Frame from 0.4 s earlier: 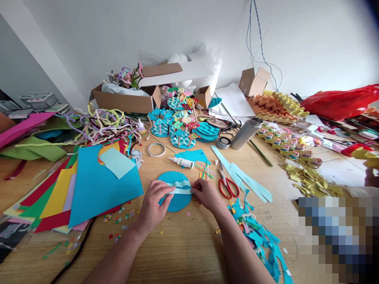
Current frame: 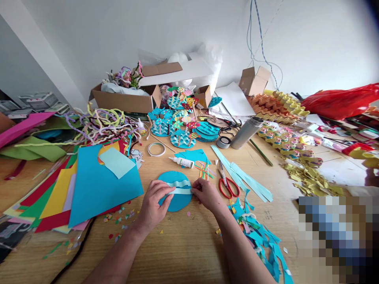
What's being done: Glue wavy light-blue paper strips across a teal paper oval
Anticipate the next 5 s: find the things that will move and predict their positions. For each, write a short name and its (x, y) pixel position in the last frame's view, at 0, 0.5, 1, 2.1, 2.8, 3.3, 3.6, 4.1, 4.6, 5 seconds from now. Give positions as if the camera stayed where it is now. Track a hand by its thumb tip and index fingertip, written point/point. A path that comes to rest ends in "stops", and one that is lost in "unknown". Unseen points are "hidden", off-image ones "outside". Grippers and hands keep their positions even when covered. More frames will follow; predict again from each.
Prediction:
left hand: (172, 194)/(177, 189) (172, 194)/(177, 190) (171, 194)/(177, 190) (172, 194)/(178, 190) (144, 192)/(154, 186) (156, 201)/(158, 194) (159, 202)/(160, 196) stops
right hand: (193, 190)/(193, 190) (193, 190)/(193, 189) (192, 189)/(193, 190) (192, 187)/(194, 190) (191, 183)/(195, 190) stops

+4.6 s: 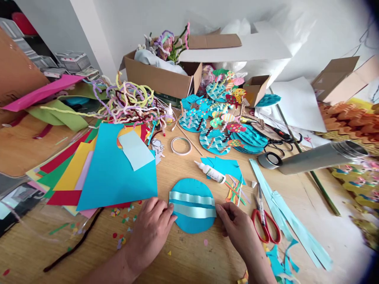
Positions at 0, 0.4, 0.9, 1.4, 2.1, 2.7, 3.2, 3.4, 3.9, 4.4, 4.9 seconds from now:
thin light-blue paper offcut: (239, 197) (239, 198) (241, 202) (250, 233) stops
left hand: (174, 215)/(175, 208) (174, 215)/(174, 207) (175, 219)/(176, 218) (177, 229)/(179, 224) (179, 233)/(180, 230) (183, 241)/(190, 227) (183, 239)/(191, 226) (181, 238)/(190, 226) (182, 237)/(195, 220) stops
right hand: (216, 205)/(218, 215) (216, 205)/(218, 215) (224, 203)/(224, 214) (223, 236)/(224, 228) (203, 222)/(208, 210) (209, 220)/(212, 206) (196, 237)/(196, 225) (194, 234)/(196, 218) (195, 234)/(198, 218) (192, 239)/(205, 217) (190, 235)/(202, 212)

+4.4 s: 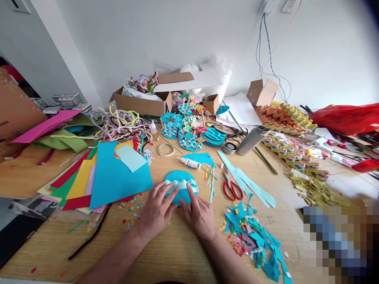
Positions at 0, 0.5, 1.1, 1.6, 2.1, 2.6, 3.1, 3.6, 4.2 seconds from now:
left hand: (175, 204)/(181, 189) (174, 203)/(180, 189) (174, 203)/(179, 188) (173, 200)/(178, 186) (180, 188)/(183, 180) (180, 188)/(183, 180) (180, 187)/(184, 179) (178, 188)/(182, 177) (176, 188)/(182, 180)
right hand: (182, 201)/(187, 184) (180, 201)/(185, 183) (180, 201)/(184, 184) (181, 202)/(184, 191) (184, 200)/(186, 189) (184, 200)/(185, 186) (182, 199)/(184, 186) (181, 199)/(183, 187) (180, 199)/(182, 189)

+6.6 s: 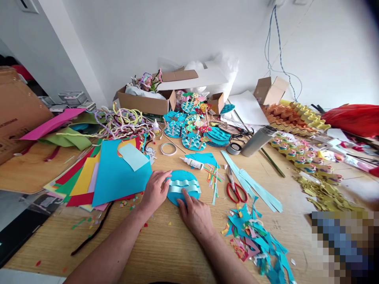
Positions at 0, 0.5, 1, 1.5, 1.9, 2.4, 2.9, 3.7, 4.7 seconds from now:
left hand: (169, 179)/(174, 171) (169, 180)/(174, 172) (169, 180)/(174, 171) (169, 180)/(174, 172) (171, 184)/(179, 174) (177, 217)/(187, 209) (180, 214)/(186, 207) (180, 213)/(186, 203) (179, 216)/(186, 204)
right hand: (180, 201)/(182, 190) (181, 201)/(182, 190) (180, 201)/(182, 191) (181, 201)/(182, 191) (180, 201)/(182, 191) (185, 204)/(183, 191) (187, 205)/(183, 192) stops

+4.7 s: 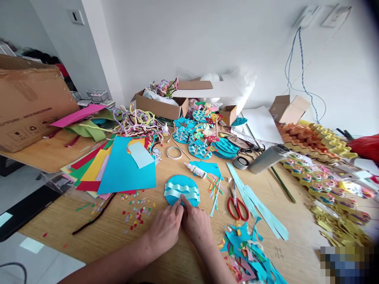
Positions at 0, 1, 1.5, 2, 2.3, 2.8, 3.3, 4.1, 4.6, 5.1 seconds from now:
right hand: (186, 209)/(182, 196) (199, 203)/(199, 190) (199, 204)/(196, 192) (201, 205)/(196, 194) (200, 207)/(194, 194) (196, 208)/(191, 197) stops

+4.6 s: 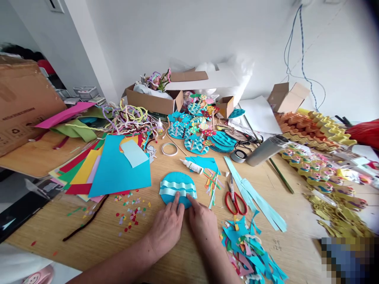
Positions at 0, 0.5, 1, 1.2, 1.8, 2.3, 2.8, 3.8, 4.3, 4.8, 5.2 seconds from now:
left hand: (175, 215)/(181, 208) (176, 215)/(182, 207) (176, 214)/(181, 209) (177, 214)/(182, 209) (177, 220)/(182, 210) (158, 206)/(165, 200) (154, 201)/(163, 192) (153, 204)/(163, 193) stops
right hand: (194, 207)/(187, 196) (194, 206)/(187, 196) (194, 206)/(187, 196) (194, 205)/(187, 197) (195, 204)/(188, 196) (194, 201)/(188, 193) (171, 210)/(170, 192) stops

